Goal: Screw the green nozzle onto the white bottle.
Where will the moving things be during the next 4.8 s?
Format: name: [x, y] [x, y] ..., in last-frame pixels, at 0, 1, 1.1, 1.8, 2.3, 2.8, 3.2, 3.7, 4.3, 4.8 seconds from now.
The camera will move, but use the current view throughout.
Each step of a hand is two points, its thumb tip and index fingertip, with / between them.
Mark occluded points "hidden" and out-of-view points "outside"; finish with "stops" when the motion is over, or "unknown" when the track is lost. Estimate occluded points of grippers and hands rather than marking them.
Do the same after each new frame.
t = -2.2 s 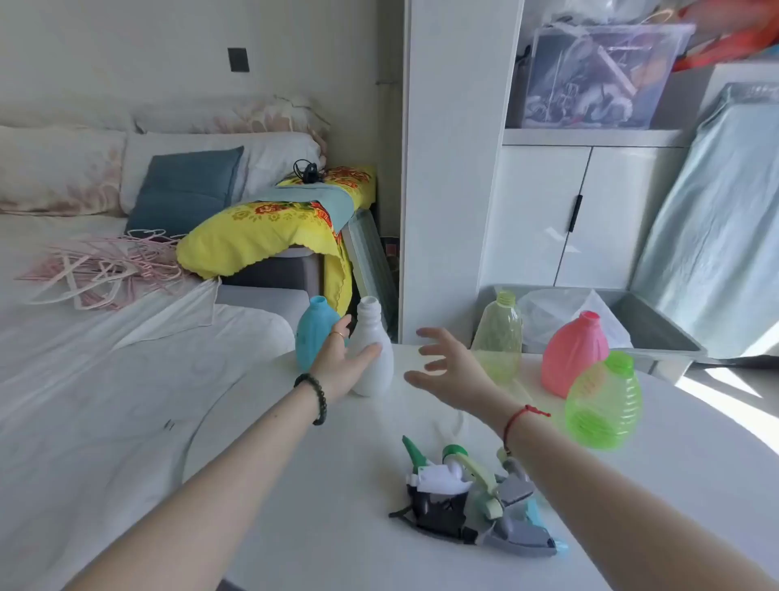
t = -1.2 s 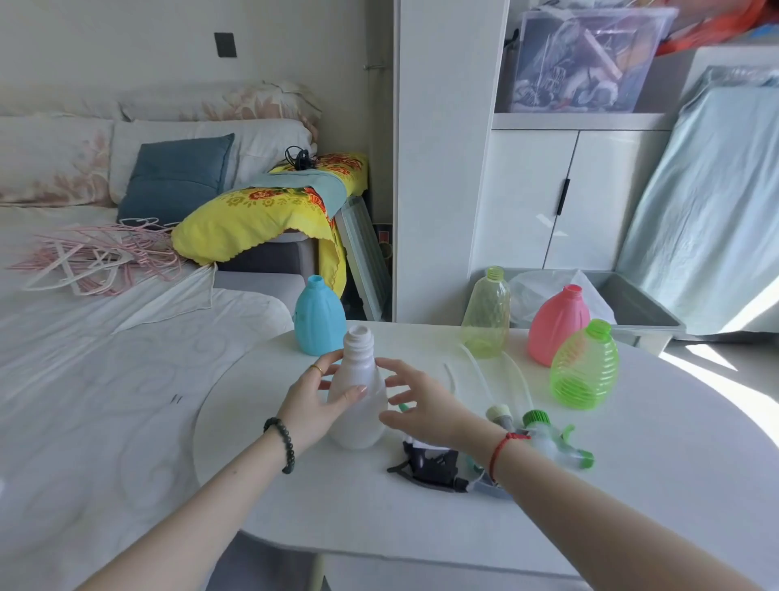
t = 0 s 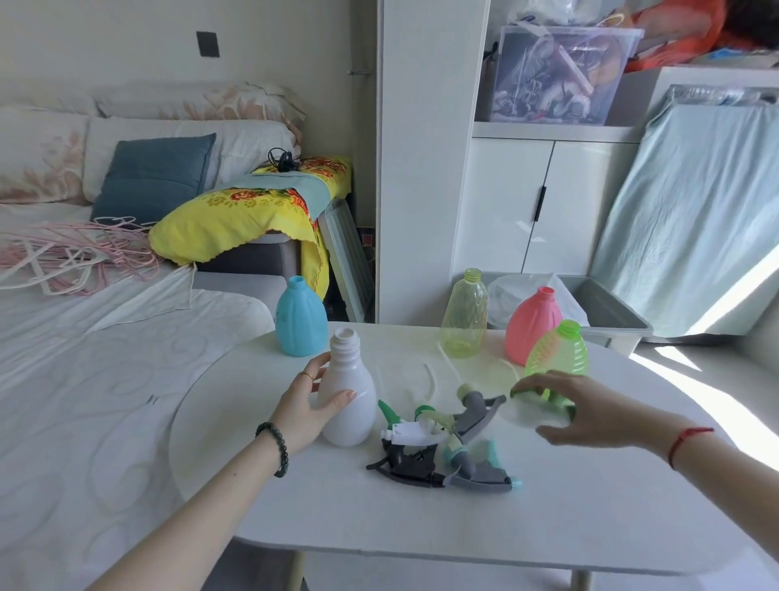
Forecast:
clear and green spray nozzle: [538, 408] [360, 213] [349, 245] [341, 309] [343, 313] [332, 313] [338, 306] stops
right hand: [538, 429]/[512, 394] [365, 185]/[362, 227] [348, 221]/[356, 260] [319, 318]/[357, 331] [332, 274]/[339, 291] [329, 342]/[355, 326] [331, 349]/[351, 327] [335, 343]/[340, 331] [333, 334]/[335, 326] [340, 339]/[336, 331]

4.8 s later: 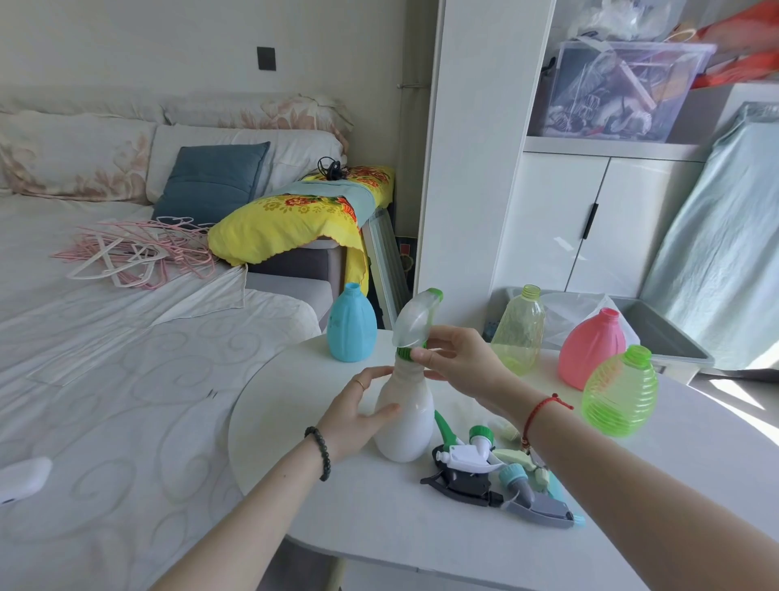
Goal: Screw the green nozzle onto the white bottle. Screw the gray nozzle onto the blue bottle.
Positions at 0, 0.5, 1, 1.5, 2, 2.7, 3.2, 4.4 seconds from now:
white bottle: [404, 414] [407, 414] [405, 415] [403, 414] [407, 388] [369, 324] stops
blue bottle: [352, 325] [352, 325] [352, 325] [352, 325] [353, 320] [331, 350] [377, 388] [408, 423]
clear and green spray nozzle: [415, 320] [418, 320] [418, 322] [414, 319] [427, 304] [370, 256] stops
gray and blue spray nozzle: [537, 503] [537, 503] [537, 503] [537, 503] [537, 503] [537, 503] [537, 503] [575, 293]
left hand: [399, 402]/[396, 370] [414, 406]/[400, 369] [404, 406]/[402, 367] [411, 408]/[397, 375] [366, 321]/[328, 290] [343, 367]/[329, 322] [391, 406]/[374, 350] [426, 429]/[394, 370]
right hand: [405, 350]/[402, 341] [404, 349]/[405, 338] [406, 349]/[401, 339] [400, 349]/[399, 332] [405, 369]/[409, 334] [362, 303]/[367, 287] [440, 359]/[425, 320] [570, 287]/[556, 287]

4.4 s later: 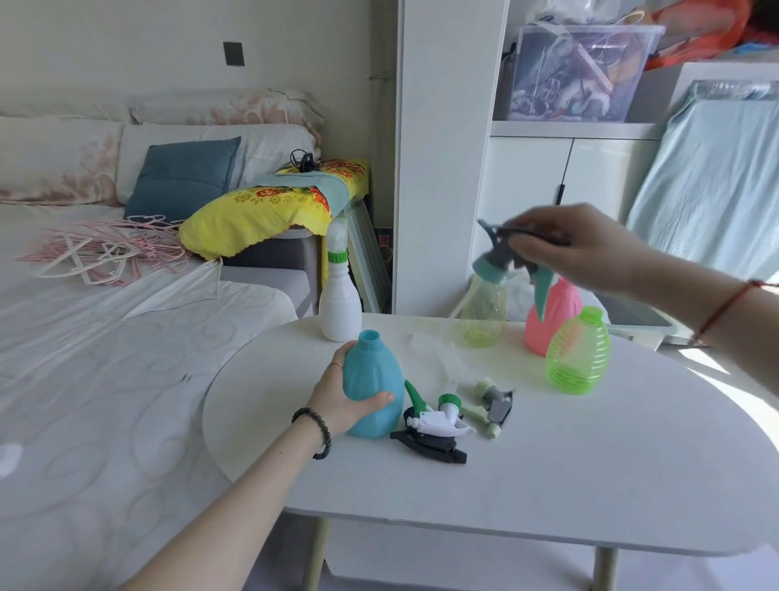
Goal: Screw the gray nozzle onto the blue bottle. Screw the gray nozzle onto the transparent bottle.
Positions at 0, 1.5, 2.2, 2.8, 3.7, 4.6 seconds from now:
blue bottle: [372, 386] [372, 385] [373, 388] [379, 372] [397, 316] [398, 313]
transparent yellowish bottle: [484, 312] [484, 312] [484, 312] [484, 312] [484, 312] [410, 324]
gray and blue spray nozzle: [517, 250] [369, 325] [362, 311] [386, 297] [400, 257] [402, 253]
left hand: [392, 393]/[361, 341] [395, 394]/[365, 339] [391, 397]/[373, 337] [366, 378]/[362, 343] [390, 327]/[366, 302] [427, 365]/[402, 310]
right hand: [508, 242]/[495, 242] [367, 322]/[372, 311] [362, 311]/[383, 319] [378, 392]/[394, 337] [457, 272]/[469, 241] [409, 315]/[414, 280]

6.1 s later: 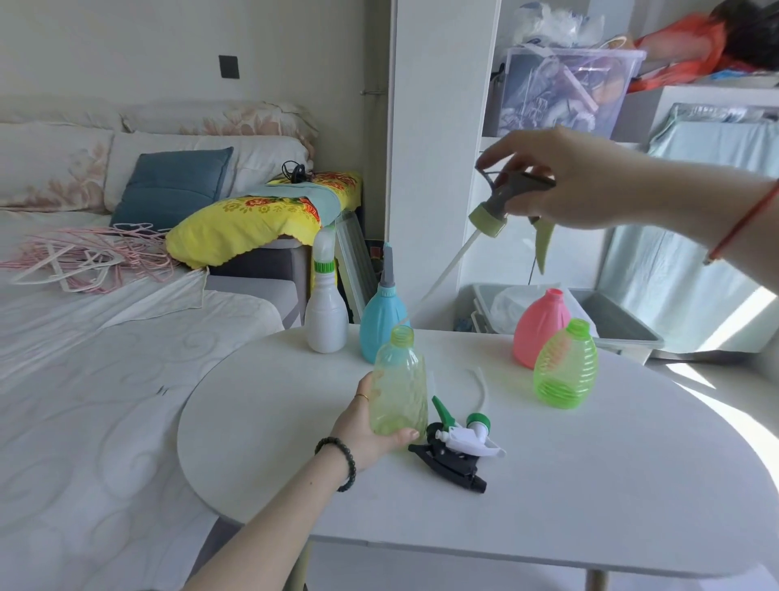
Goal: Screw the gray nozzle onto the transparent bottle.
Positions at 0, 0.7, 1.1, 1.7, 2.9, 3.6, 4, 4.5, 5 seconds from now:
transparent yellowish bottle: [398, 388] [400, 388] [400, 388] [400, 396] [397, 396] [394, 403] [394, 401] [386, 401] [386, 400]
gray and pale green spray nozzle: [516, 199] [512, 160] [418, 287] [405, 310] [422, 304] [404, 309] [404, 308] [390, 307] [390, 307]
left hand: [418, 433]/[381, 367] [420, 432]/[382, 367] [420, 433]/[382, 367] [416, 374]/[378, 328] [387, 312]/[384, 297] [409, 307]/[427, 286] [398, 304]/[426, 289] [386, 307]/[409, 290] [382, 307]/[407, 290]
right hand: [502, 204]/[470, 169] [499, 171]/[455, 145] [422, 294]/[385, 280] [398, 316]/[371, 301] [392, 349]/[398, 337] [386, 351]/[404, 336] [389, 330]/[400, 346] [370, 330]/[394, 330] [374, 333]/[379, 326]

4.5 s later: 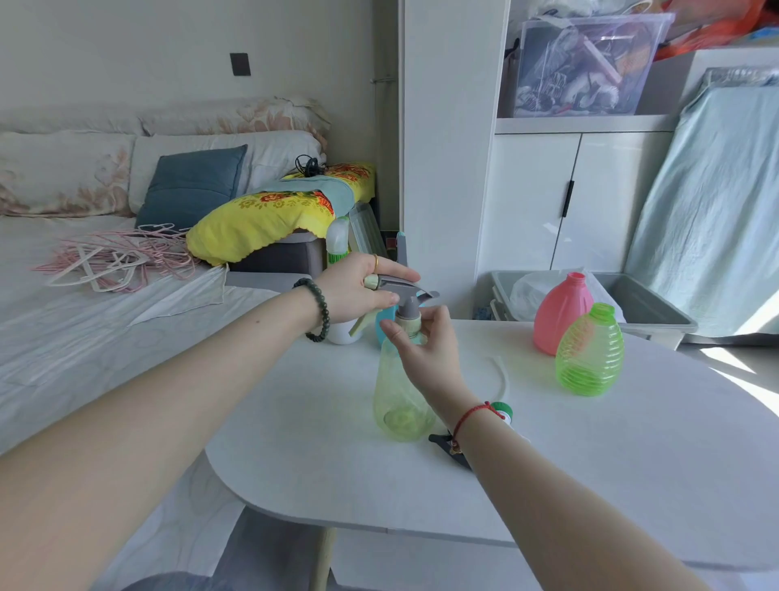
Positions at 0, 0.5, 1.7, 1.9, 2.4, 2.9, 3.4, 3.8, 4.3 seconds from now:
transparent yellowish bottle: [402, 390] [402, 389] [403, 391] [404, 391] [402, 392] [404, 391] [405, 392] [408, 391] [443, 322]
gray and pale green spray nozzle: [403, 295] [403, 295] [407, 299] [406, 299] [405, 299] [405, 299] [406, 299] [402, 299] [453, 229]
left hand: [399, 296]/[422, 278] [395, 295]/[420, 278] [400, 300]/[428, 280] [397, 300]/[424, 283] [398, 302]/[425, 282] [397, 301]/[424, 280] [398, 299]/[425, 278] [365, 348]/[345, 340] [435, 317]/[419, 303]
right hand: [384, 319]/[408, 318] [388, 322]/[393, 315] [392, 323]/[406, 319] [400, 319]/[392, 313] [389, 325]/[407, 322] [400, 320]/[392, 315] [397, 323]/[396, 321] [393, 406]/[411, 330] [433, 345]/[456, 289]

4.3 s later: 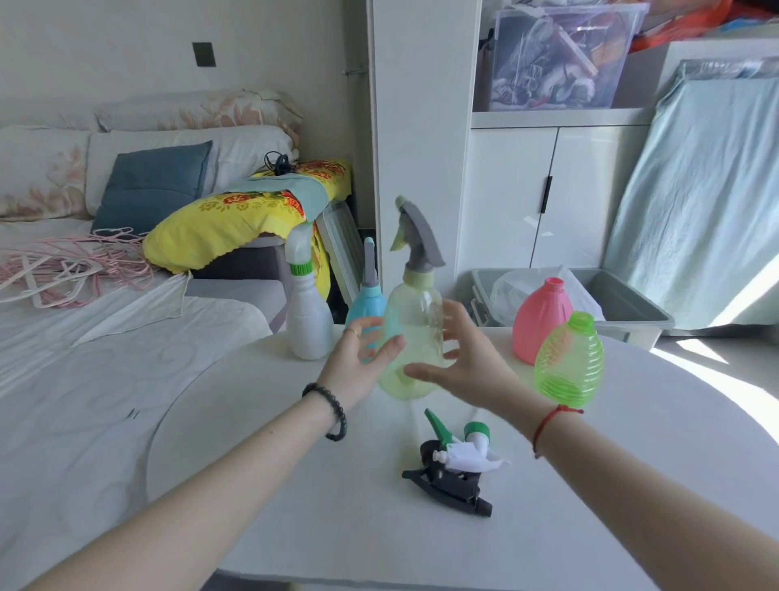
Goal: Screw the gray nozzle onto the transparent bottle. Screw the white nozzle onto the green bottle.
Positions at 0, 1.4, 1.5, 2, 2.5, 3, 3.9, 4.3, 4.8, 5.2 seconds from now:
transparent yellowish bottle: [411, 341] [433, 315] stops
green ribbed bottle: [568, 362] [529, 331] [474, 344] [364, 408] [378, 412] stops
gray and pale green spray nozzle: [417, 240] [445, 245] stops
white spray nozzle with green trigger: [467, 453] [467, 453] [467, 453] [477, 454] [465, 456] [492, 301] [390, 213] [358, 325] [345, 340] [356, 335]
left hand: [401, 336]/[386, 319] [449, 371]/[426, 317] [468, 404]/[437, 319] [388, 466]/[350, 396] [403, 465]/[366, 396] stops
right hand: [399, 369]/[425, 304] [507, 311]/[533, 293] [448, 327]/[471, 295] [507, 455]/[459, 425] [475, 361]/[461, 347] [488, 314]/[485, 332] [400, 233]/[394, 240] [373, 346]/[383, 354] [361, 364]/[359, 328] [361, 364]/[362, 306]

